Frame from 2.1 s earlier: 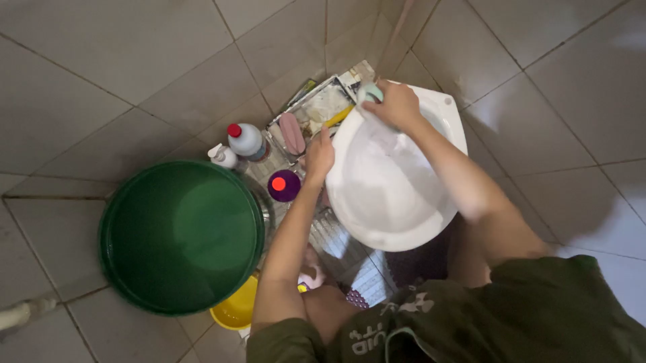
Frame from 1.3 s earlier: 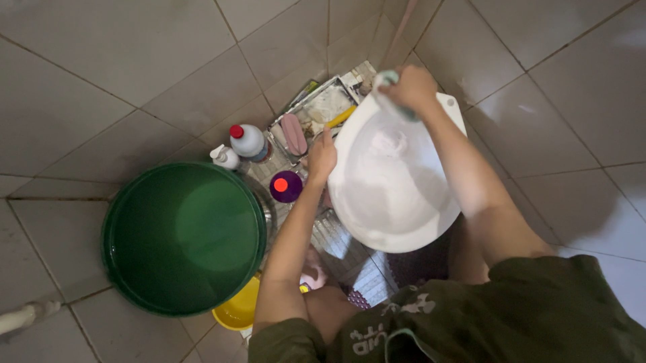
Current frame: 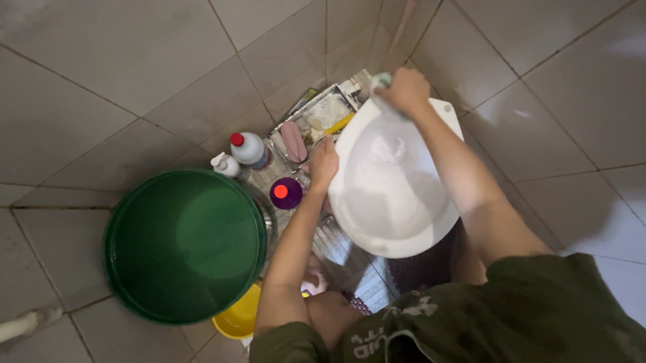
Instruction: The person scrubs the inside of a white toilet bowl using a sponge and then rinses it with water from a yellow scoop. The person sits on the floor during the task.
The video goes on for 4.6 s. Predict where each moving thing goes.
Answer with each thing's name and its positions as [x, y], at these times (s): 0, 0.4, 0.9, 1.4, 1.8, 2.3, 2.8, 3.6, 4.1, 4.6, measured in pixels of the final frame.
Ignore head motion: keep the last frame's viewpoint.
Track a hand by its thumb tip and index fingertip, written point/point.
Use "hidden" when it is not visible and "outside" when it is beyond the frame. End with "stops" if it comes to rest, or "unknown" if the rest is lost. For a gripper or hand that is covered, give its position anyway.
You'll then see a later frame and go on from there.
mint green scrub brush: [386, 91] [386, 88] [416, 90] [447, 113] [449, 117] [446, 112] [445, 108] [442, 110] [443, 124] [448, 133]
left hand: [327, 134]/[331, 139] [338, 136]/[330, 145] [353, 149]/[328, 143] stops
right hand: [376, 91]/[393, 84] [376, 94]/[394, 89] [401, 95]/[419, 86] [432, 115]/[453, 108] [439, 113]/[457, 103] [437, 110]/[460, 111] [434, 103]/[452, 99] [430, 108]/[453, 109] [435, 128]/[452, 121] [438, 138]/[455, 127]

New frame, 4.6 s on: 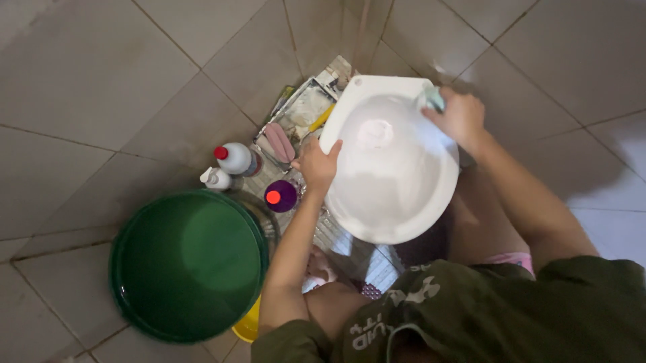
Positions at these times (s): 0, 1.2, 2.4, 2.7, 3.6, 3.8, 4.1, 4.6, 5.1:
mint green scrub brush: [432, 106] [342, 106] [355, 138] [364, 122] [356, 131] [388, 99] [376, 108] [399, 98] [384, 99]
left hand: [340, 144]/[318, 140] [292, 137]/[326, 152] [327, 136]/[325, 145] [327, 136]/[325, 142] [333, 135]/[323, 144] [342, 140]/[324, 145] stops
right hand: [422, 112]/[438, 98] [330, 117]/[343, 95] [353, 141]/[356, 147] [360, 128]/[365, 139] [359, 129]/[366, 132] [368, 120]/[373, 126] [368, 119]/[374, 129] [382, 104]/[383, 115] [378, 103]/[377, 114]

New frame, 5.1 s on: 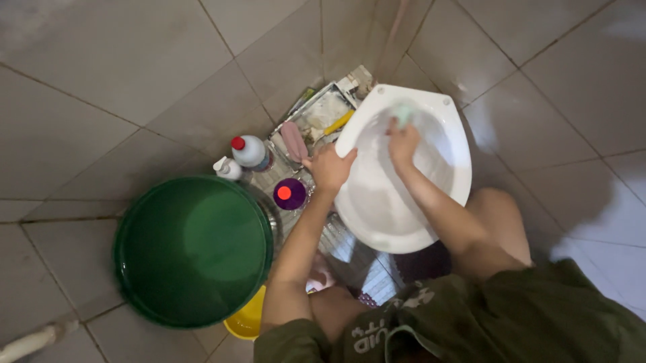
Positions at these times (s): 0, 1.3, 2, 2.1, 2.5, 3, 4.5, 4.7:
mint green scrub brush: [402, 115] [391, 116] [398, 119] [420, 119] [403, 116] [415, 118] [437, 120] [444, 151]
right hand: [395, 118]/[393, 129] [384, 122]/[385, 126] [389, 122]/[393, 128] [411, 122]/[410, 127] [394, 118]/[392, 123] [403, 120]/[401, 124] [422, 118]/[410, 119] [427, 143]/[416, 146]

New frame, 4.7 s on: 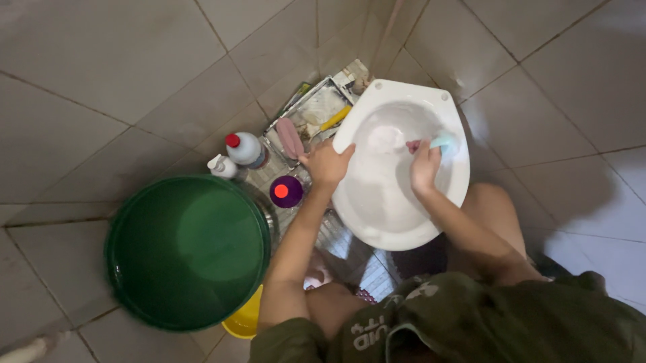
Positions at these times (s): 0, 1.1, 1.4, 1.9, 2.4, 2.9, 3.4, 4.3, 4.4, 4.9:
mint green scrub brush: [442, 145] [434, 146] [427, 141] [423, 146] [421, 168] [412, 178] [422, 169] [420, 194] [414, 201] [409, 210]
left hand: [353, 147]/[334, 147] [354, 148]/[335, 148] [355, 147]/[333, 146] [355, 148]/[335, 147] [357, 147]/[335, 146] [357, 147]/[336, 146] [358, 149]/[338, 149] [344, 177]/[315, 179] [339, 180]/[313, 188] [342, 190]/[320, 196]
right hand: [425, 137]/[414, 141] [418, 144]/[408, 157] [414, 140]/[408, 154] [425, 145]/[427, 141] [420, 174]/[427, 171] [418, 181]/[423, 181] [418, 172]/[423, 165] [416, 203]/[419, 181] [410, 210]/[410, 190] [399, 218]/[407, 206]

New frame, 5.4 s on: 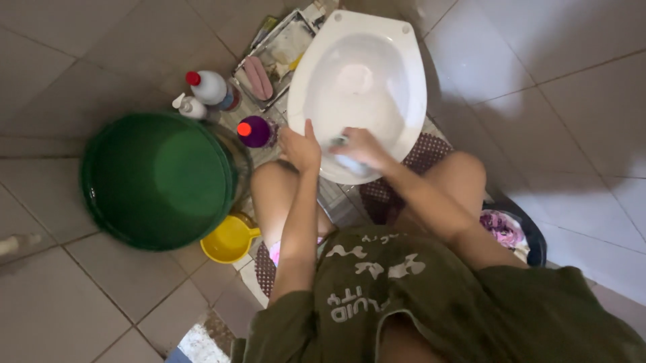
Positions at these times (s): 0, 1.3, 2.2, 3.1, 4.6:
mint green scrub brush: [348, 155] [347, 139] [332, 118] [335, 86] [337, 74]
right hand: [339, 147]/[350, 138] [326, 137]/[336, 123] [323, 98]/[333, 88] [333, 71]/[343, 68] [341, 61]/[349, 61]

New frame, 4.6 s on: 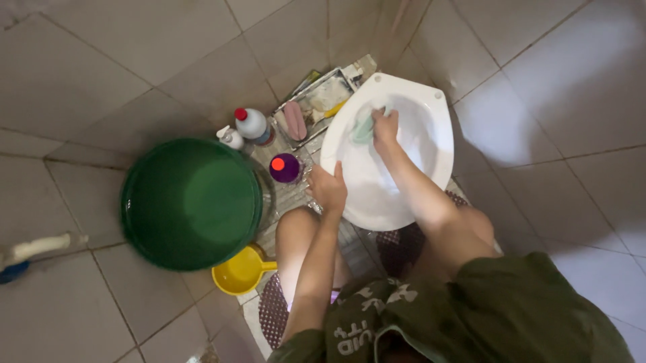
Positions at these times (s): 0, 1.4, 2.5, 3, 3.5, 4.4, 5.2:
mint green scrub brush: [364, 127] [365, 178] [379, 163] [366, 174] [378, 187] [375, 182] [373, 188]
right hand: [369, 116]/[376, 117] [358, 177]/[364, 161] [373, 177]/[372, 161] [367, 180]/[366, 162] [367, 189]/[362, 171] [368, 183]/[363, 167] [365, 189]/[358, 173]

